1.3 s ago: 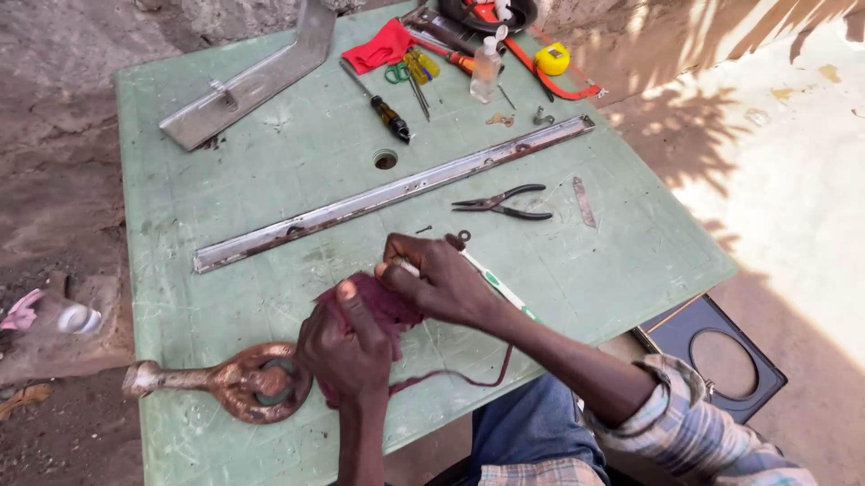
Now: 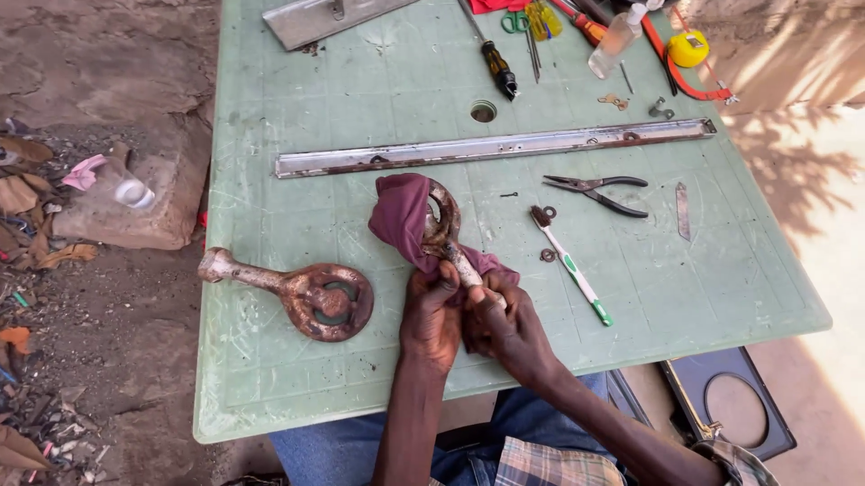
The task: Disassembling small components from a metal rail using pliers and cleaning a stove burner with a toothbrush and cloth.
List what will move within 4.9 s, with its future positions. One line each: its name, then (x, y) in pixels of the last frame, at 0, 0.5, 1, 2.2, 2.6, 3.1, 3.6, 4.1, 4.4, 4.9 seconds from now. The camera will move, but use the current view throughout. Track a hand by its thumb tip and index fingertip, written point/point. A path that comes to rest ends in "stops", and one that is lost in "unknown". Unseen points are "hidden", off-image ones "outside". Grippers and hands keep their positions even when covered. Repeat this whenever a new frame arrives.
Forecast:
rusty metal stove burner: (443, 236) (473, 212) (475, 216) (456, 209) (420, 251) (516, 254) (516, 248) (528, 285) (503, 242) (524, 238)
maroon cloth: (403, 216) (421, 270) (511, 232) (481, 252) (525, 293) (521, 376) (484, 375) (546, 402) (515, 342) (493, 347)
left hand: (458, 260)/(454, 267) (376, 288)/(379, 281) (516, 248)/(509, 263) (496, 248)/(497, 254) (488, 258)/(480, 300) (542, 311)/(539, 308) (485, 244)/(476, 258) (546, 350)/(556, 348) (526, 283)/(488, 280) (543, 299)/(513, 282)
right hand: (473, 286)/(473, 311) (520, 270)/(515, 277) (545, 254)/(541, 293) (503, 301)/(493, 304) (549, 331)/(493, 356) (640, 218)/(558, 154) (518, 197)/(552, 244) (533, 243)/(526, 213) (511, 185)/(536, 217) (537, 179)/(538, 187)

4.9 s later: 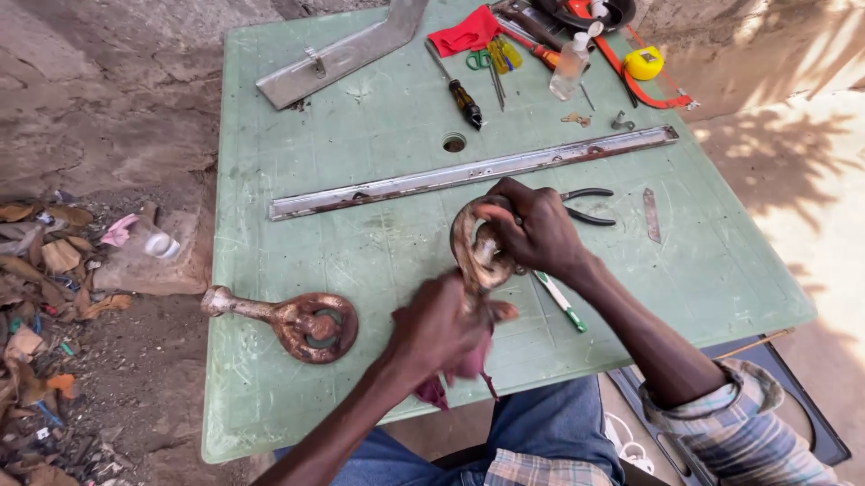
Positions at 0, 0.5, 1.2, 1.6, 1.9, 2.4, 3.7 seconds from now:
rusty metal stove burner: (478, 259) (461, 275) (468, 259) (507, 269) (502, 262) (508, 282) (634, 284)
maroon cloth: (459, 362) (475, 386) (315, 284) (380, 321) (449, 310) (502, 359) (420, 333)
left hand: (500, 314)/(476, 300) (497, 306)/(499, 316) (209, 304)/(250, 314) (336, 349)/(347, 300) (479, 333)/(475, 328) (511, 334)/(511, 355) (423, 296)/(456, 291)
right hand: (481, 206)/(488, 213) (441, 221)/(462, 226) (503, 215)/(489, 211) (545, 204)/(501, 217) (541, 210)/(505, 217) (535, 214)/(510, 236) (707, 212)/(656, 220)

